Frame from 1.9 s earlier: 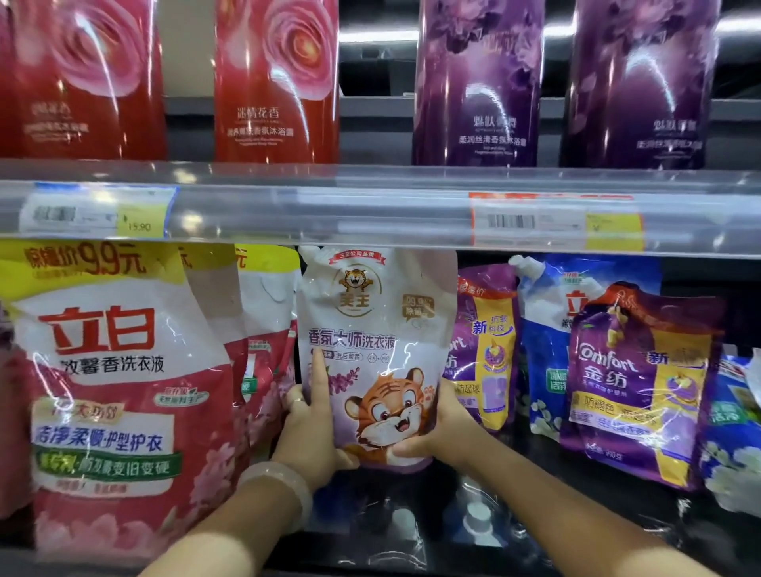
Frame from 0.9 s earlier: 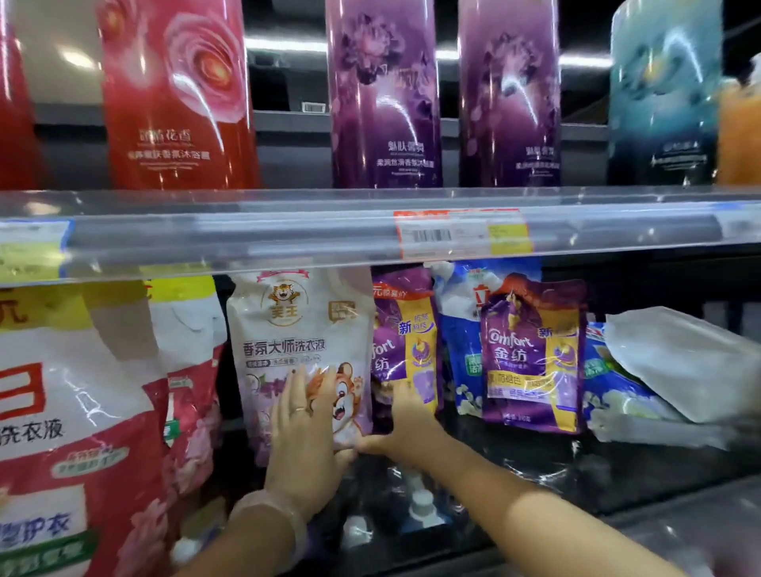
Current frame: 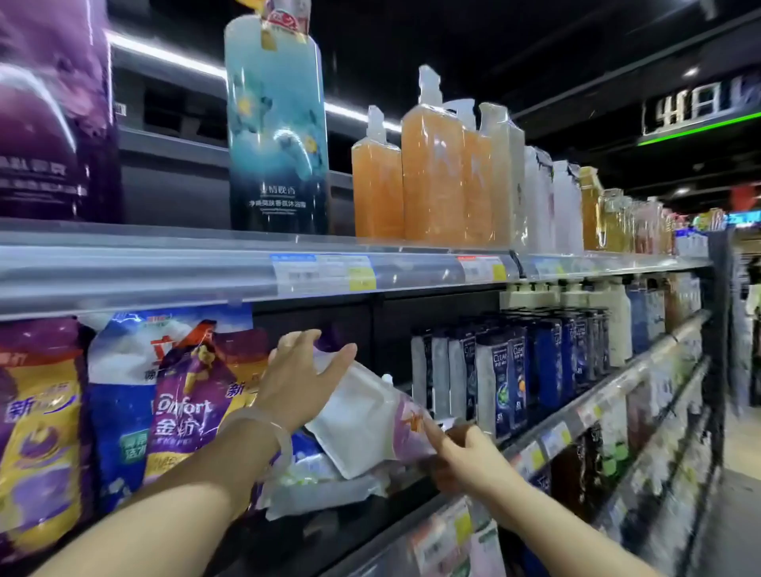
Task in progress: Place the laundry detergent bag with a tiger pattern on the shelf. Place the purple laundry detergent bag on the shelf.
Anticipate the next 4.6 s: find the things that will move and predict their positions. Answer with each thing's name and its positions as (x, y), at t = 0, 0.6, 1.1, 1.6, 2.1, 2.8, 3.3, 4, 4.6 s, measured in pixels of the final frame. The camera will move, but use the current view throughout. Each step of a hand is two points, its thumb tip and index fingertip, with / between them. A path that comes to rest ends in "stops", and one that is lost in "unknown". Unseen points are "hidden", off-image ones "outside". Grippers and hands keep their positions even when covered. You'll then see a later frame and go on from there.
white tiger-pattern detergent bag: (369, 416) (379, 419) (398, 446) (331, 451) (329, 454) (299, 434) outside outside outside
left hand: (349, 346)/(319, 330) (388, 386)/(352, 371) (393, 429)/(353, 401) (325, 482)/(263, 459) (313, 494)/(299, 446) (292, 499)/(262, 372) outside outside outside
right hand: (410, 416)/(436, 445) (395, 390)/(397, 422) (406, 448)/(393, 452) (368, 494)/(367, 402) (355, 477)/(350, 426) (345, 522)/(354, 373) outside/(78, 452) outside outside

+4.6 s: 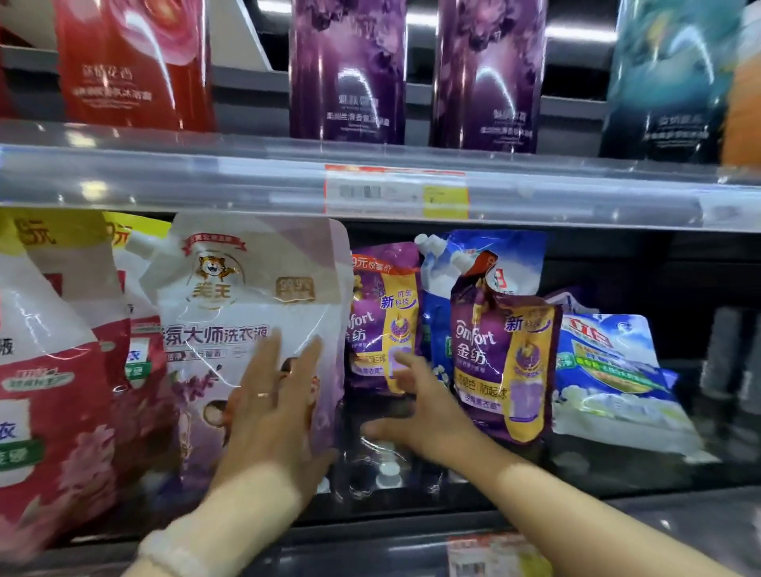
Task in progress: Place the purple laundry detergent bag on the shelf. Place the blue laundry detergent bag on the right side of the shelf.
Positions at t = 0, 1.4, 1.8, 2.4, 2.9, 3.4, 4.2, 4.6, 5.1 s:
white tiger-pattern detergent bag: (256, 351) (231, 358) stops
purple Comfort detergent bag: (502, 357) (390, 344) (398, 341) (399, 340) (400, 341) (394, 336) (380, 340) stops
blue Liby detergent bag: (618, 383) (618, 383) (618, 383) (618, 383) (618, 383) (618, 383) (615, 376) (598, 343) (518, 332)
left hand: (340, 438)/(312, 334) (431, 402)/(341, 319) (433, 408)/(347, 326) (434, 410)/(345, 331) (426, 411)/(350, 329) (429, 390)/(377, 311) (639, 386)/(586, 375) (609, 374)/(566, 314) (543, 410)/(504, 320)
right hand: (362, 430)/(385, 350) (419, 329)/(430, 279) (438, 259)/(445, 290) (448, 289)/(440, 304) (436, 319)/(426, 340) (433, 338)/(438, 346) (629, 387)/(619, 384) (600, 363)/(619, 329) (542, 392)/(559, 340)

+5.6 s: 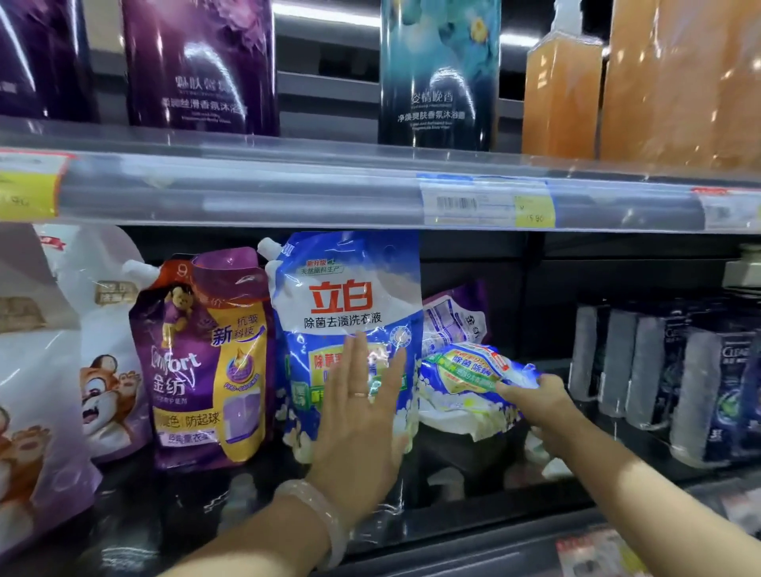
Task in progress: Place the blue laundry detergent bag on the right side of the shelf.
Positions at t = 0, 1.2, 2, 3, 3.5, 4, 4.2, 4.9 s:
blue Liby detergent bag: (348, 345) (320, 326) stops
blue Liby detergent bag: (472, 388) (523, 426) (550, 458) (299, 409) (193, 382) (350, 375) (373, 369) (363, 368)
left hand: (412, 447)/(400, 346) (516, 395)/(469, 389) (565, 442)/(511, 407) (267, 469)/(206, 340) (174, 497)/(63, 341) (334, 481)/(232, 343) (366, 475)/(268, 349) (409, 483)/(368, 372)
right hand: (490, 390)/(518, 386) (541, 420)/(545, 424) (563, 406)/(562, 428) (311, 422)/(327, 354) (231, 464)/(258, 420) (385, 445)/(397, 418) (416, 437)/(435, 411) (439, 463)/(464, 426)

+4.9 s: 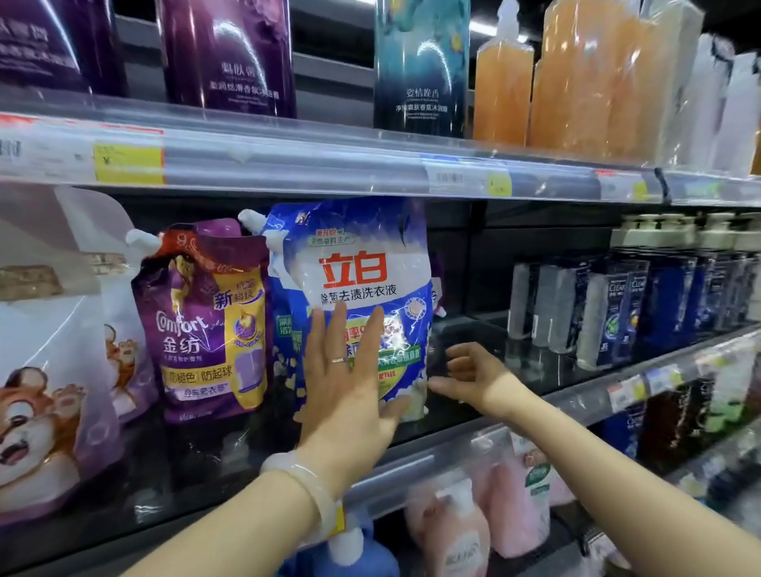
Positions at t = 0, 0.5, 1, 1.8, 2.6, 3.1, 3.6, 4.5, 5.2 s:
purple Comfort detergent bag: (436, 292) (436, 292) (416, 290) (426, 294) (459, 293) (468, 299) (519, 300) (214, 346) (196, 352)
left hand: (413, 390)/(387, 306) (499, 357)/(468, 295) (435, 320)/(398, 278) (416, 312)/(389, 294) (473, 299)/(418, 281) (484, 319)/(432, 305) (541, 340)/(491, 303) (261, 410)/(161, 360) (221, 449)/(112, 342)
right hand: (426, 382)/(440, 356) (497, 309)/(487, 330) (432, 288)/(426, 304) (416, 286)/(406, 296) (483, 287)/(461, 274) (489, 306)/(476, 306) (514, 342)/(510, 315) (225, 395)/(252, 352) (207, 449)/(246, 360)

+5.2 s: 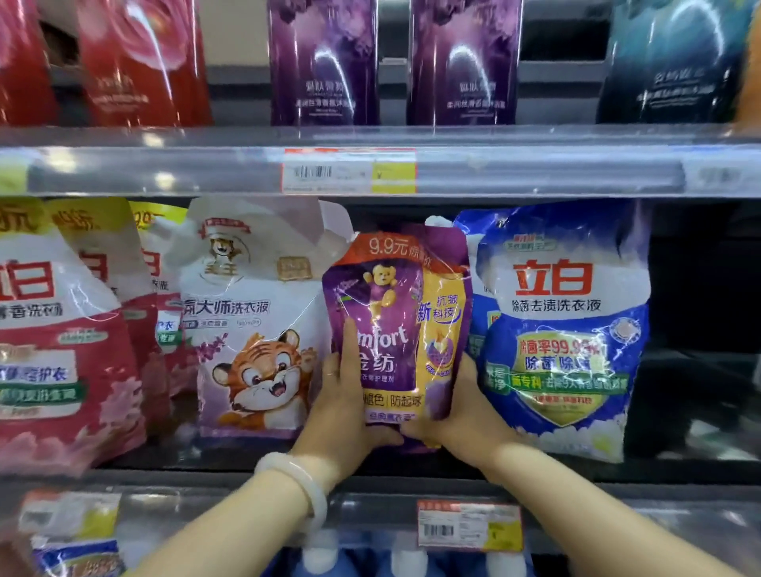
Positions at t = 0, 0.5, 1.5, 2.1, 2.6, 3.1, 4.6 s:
left hand: (407, 428)/(346, 320) (396, 434)/(363, 330) (318, 419)/(272, 361) (507, 386)/(478, 331) (507, 276)/(514, 298) (533, 269)/(501, 291) (425, 388)/(361, 355)
right hand: (398, 425)/(431, 353) (403, 417)/(451, 343) (439, 434)/(460, 390) (584, 366)/(630, 366) (586, 412)/(598, 385) (598, 418)/(608, 397) (463, 429)/(464, 390)

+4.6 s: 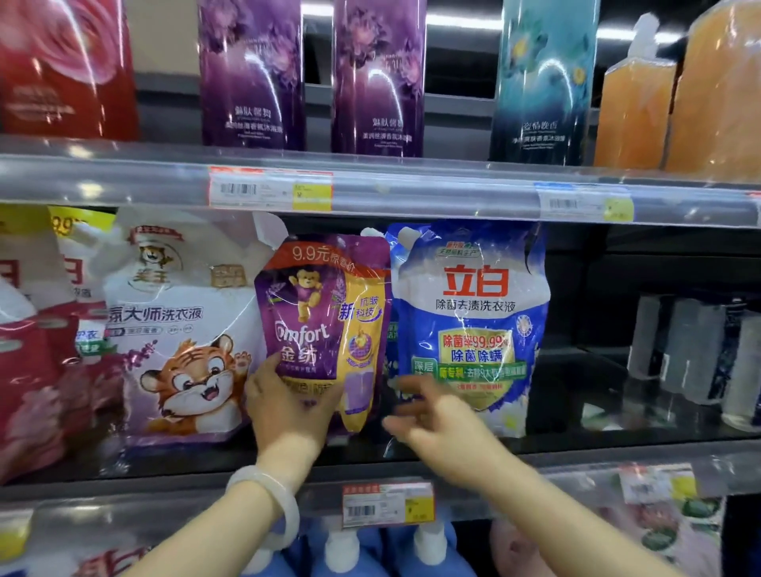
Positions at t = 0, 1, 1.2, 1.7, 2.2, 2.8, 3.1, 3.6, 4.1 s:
left hand: (353, 384)/(295, 357) (209, 393)/(150, 369) (201, 407)/(120, 346) (188, 417)/(116, 362) (177, 417)/(89, 361) (359, 405)/(287, 327) (347, 425)/(282, 336) (493, 424)/(452, 355) (474, 433)/(410, 359)
right hand: (382, 417)/(385, 383) (229, 417)/(251, 383) (187, 400)/(243, 359) (176, 424)/(214, 379) (164, 435)/(217, 376) (334, 413)/(380, 358) (333, 438)/(375, 357) (484, 411)/(532, 356) (500, 434)/(529, 361)

